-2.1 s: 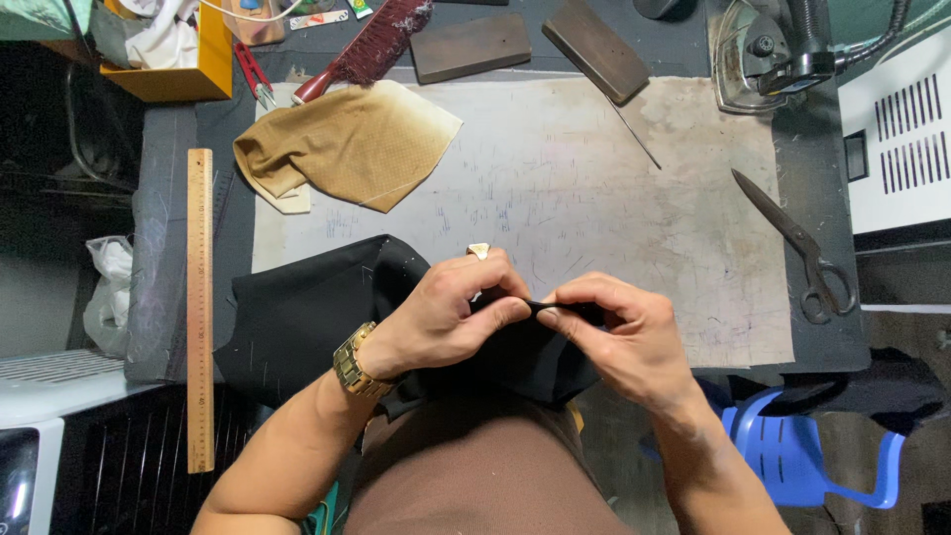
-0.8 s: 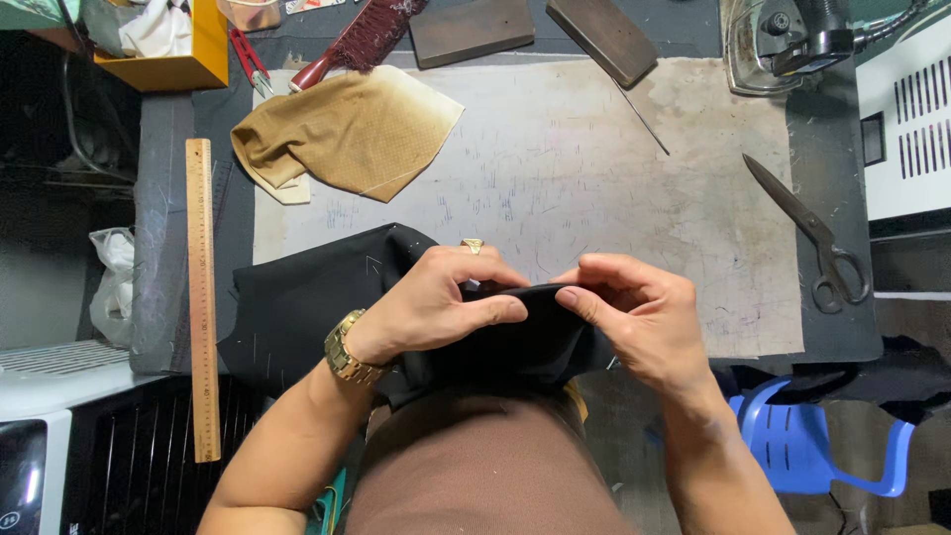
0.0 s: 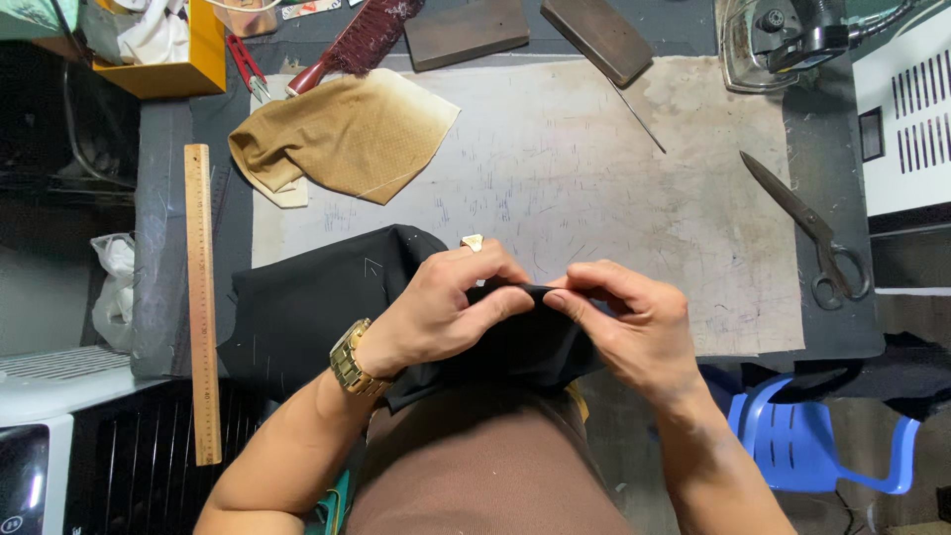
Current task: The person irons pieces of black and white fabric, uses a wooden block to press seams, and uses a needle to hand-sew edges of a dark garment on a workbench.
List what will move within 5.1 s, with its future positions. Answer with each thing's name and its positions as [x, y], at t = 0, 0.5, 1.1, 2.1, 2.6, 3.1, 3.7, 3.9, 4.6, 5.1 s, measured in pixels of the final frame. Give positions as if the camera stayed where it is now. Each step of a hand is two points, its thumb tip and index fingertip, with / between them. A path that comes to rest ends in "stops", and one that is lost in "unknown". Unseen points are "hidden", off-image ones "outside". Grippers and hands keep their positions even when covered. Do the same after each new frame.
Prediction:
black jacket panel with navy lining: [398, 309] [401, 314] [400, 315] [525, 308] [509, 306] [519, 299] [843, 384] [700, 333] [538, 275] [540, 286]
left hand: [532, 289]/[530, 291] [534, 288]/[529, 300] [523, 287]/[526, 290] [358, 248]/[362, 221] unknown
right hand: [550, 296]/[560, 281] [550, 301]/[557, 286] [535, 302]/[547, 272] [727, 247]/[725, 251] [706, 249]/[708, 253] [715, 250]/[711, 257] [735, 215]/[721, 209] [665, 224]/[631, 211] [728, 258]/[732, 254] [483, 386]/[484, 316]

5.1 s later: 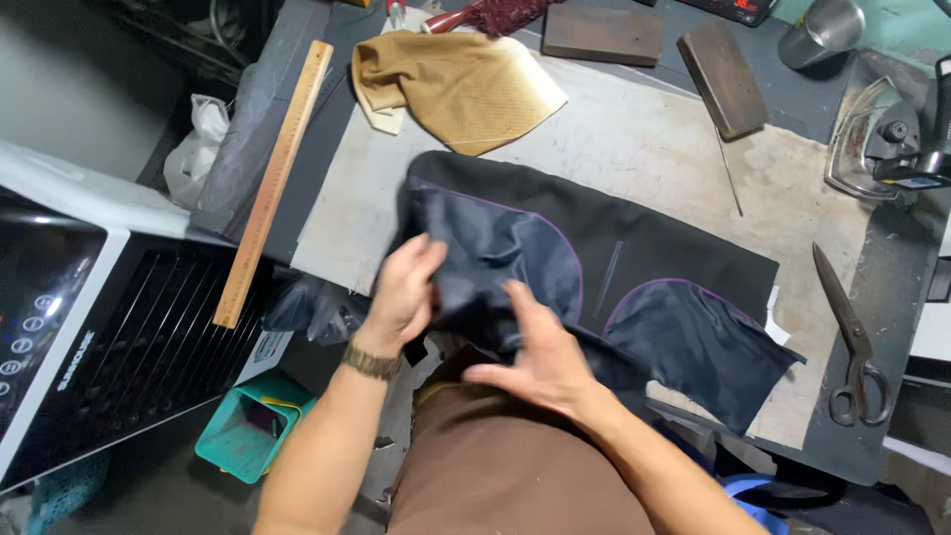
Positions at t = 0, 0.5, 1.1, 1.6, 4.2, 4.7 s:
black jacket panel with navy lining: [580, 282] [578, 277] [562, 274] [573, 283] [563, 279] [574, 277]
left hand: [435, 251]/[441, 238] [462, 280]/[463, 275] [510, 256]/[502, 245] [410, 246]/[423, 238] unknown
right hand: [493, 350]/[519, 288] [566, 209]/[545, 188] [549, 242]/[526, 238] [510, 229]/[518, 204] [647, 331]/[650, 322] [673, 351]/[709, 335]

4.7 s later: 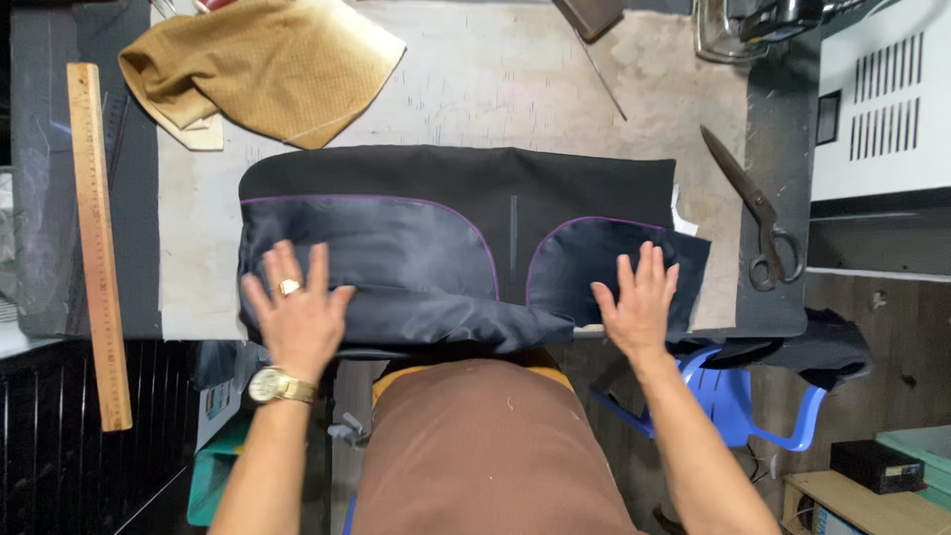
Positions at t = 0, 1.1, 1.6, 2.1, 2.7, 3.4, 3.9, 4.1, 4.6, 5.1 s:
black jacket panel with navy lining: [468, 250] [484, 259] [476, 258] [473, 262] [474, 273] [466, 287] [480, 292] stops
left hand: [356, 290]/[326, 247] [264, 314]/[252, 314] [239, 279]/[222, 279] [243, 282]/[237, 306] [370, 265]/[354, 221] [262, 223]/[226, 191] [464, 200]/[469, 190] [477, 191]/[472, 192] [435, 149]/[435, 159] [412, 142]/[412, 146]
right hand: [592, 285]/[620, 259] [675, 279]/[691, 271] [658, 260]/[685, 258] [668, 293]/[672, 309] [545, 270]/[571, 239] [572, 243]/[589, 228] [516, 253]/[523, 233] [519, 251]/[524, 234] [524, 251]/[525, 238] [513, 206]/[519, 194]

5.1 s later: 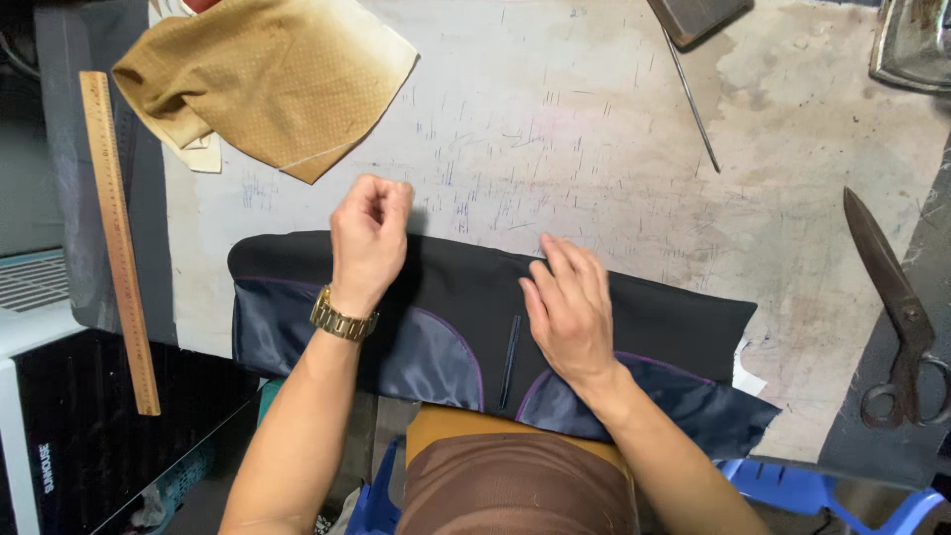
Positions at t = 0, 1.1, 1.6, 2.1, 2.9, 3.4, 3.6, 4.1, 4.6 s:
left hand: [398, 193]/[398, 198] [429, 323]/[438, 301] [465, 305]/[471, 266] [278, 242]/[253, 214] outside outside outside outside [454, 243]/[461, 224]
right hand: [522, 284]/[530, 270] [488, 344]/[488, 335] [482, 313]/[485, 291] [699, 330]/[720, 313] [752, 153]/[778, 130] [750, 153]/[773, 128] [747, 152]/[773, 131] [743, 154]/[771, 134] [481, 317]/[483, 299]

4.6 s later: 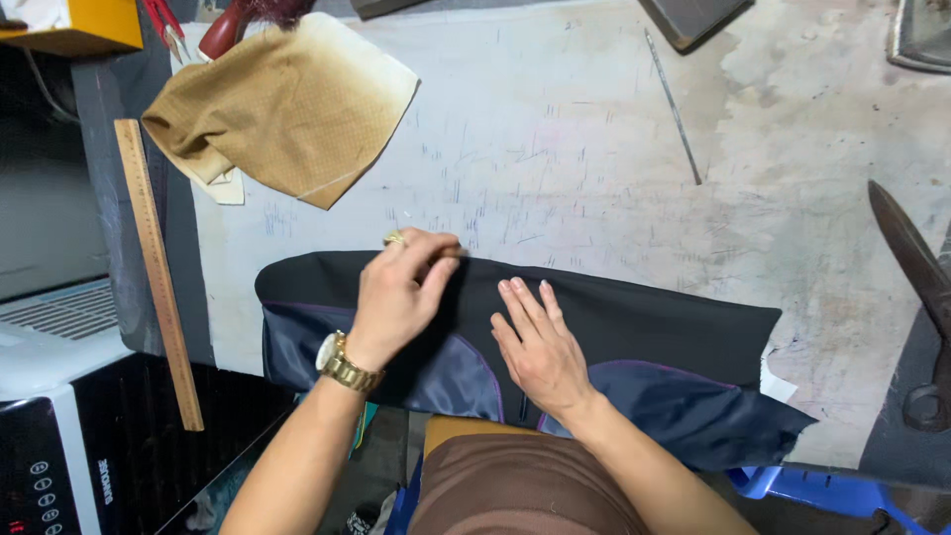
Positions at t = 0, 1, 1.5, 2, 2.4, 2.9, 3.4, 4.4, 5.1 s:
small brown cloth dauber: [456, 253] [418, 258] [361, 253] [363, 255] [489, 273] [559, 280] [542, 276] [710, 307] [704, 294]
left hand: [458, 257]/[464, 239] [417, 267]/[418, 253] [364, 258]/[363, 248] [368, 264]/[365, 252] [483, 278]/[484, 265] [551, 285]/[553, 274] [538, 284]/[541, 273] [698, 304]/[702, 297] [705, 299]/[710, 289]
right hand: [491, 327]/[492, 310] [488, 342]/[485, 321] [487, 347]/[486, 325] [486, 347]/[489, 327] [522, 344]/[538, 319] [570, 352]/[586, 327] [593, 354]/[610, 332] [629, 362]/[649, 341] [658, 354]/[681, 337]

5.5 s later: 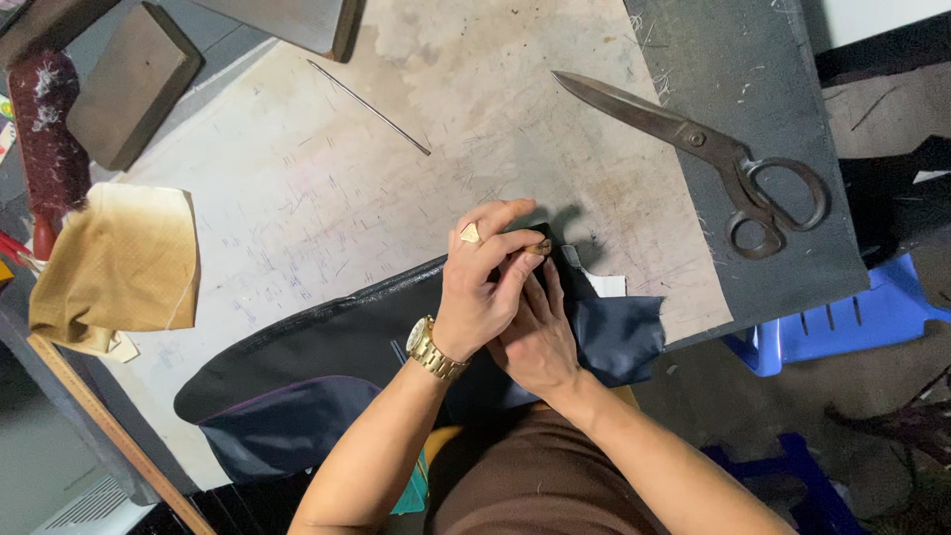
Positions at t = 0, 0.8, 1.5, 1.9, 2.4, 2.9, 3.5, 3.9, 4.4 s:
small brown cloth dauber: [541, 247] [531, 322] [547, 404] [521, 221] hidden hidden hidden hidden hidden
left hand: [539, 250]/[542, 242] [530, 324]/[536, 315] [527, 387]/[542, 382] [515, 227]/[514, 222] [563, 224]/[556, 222] [555, 230]/[556, 229] [513, 225]/[511, 224] [511, 234]/[513, 229] [535, 218]/[535, 220]
right hand: [477, 312]/[482, 279] [518, 296]/[516, 271] [585, 249]/[565, 230] [485, 297]/[495, 273] [487, 299]/[495, 272] [492, 303]/[500, 277] [500, 304]/[509, 283] [502, 298]/[510, 278] [494, 297]/[499, 278]

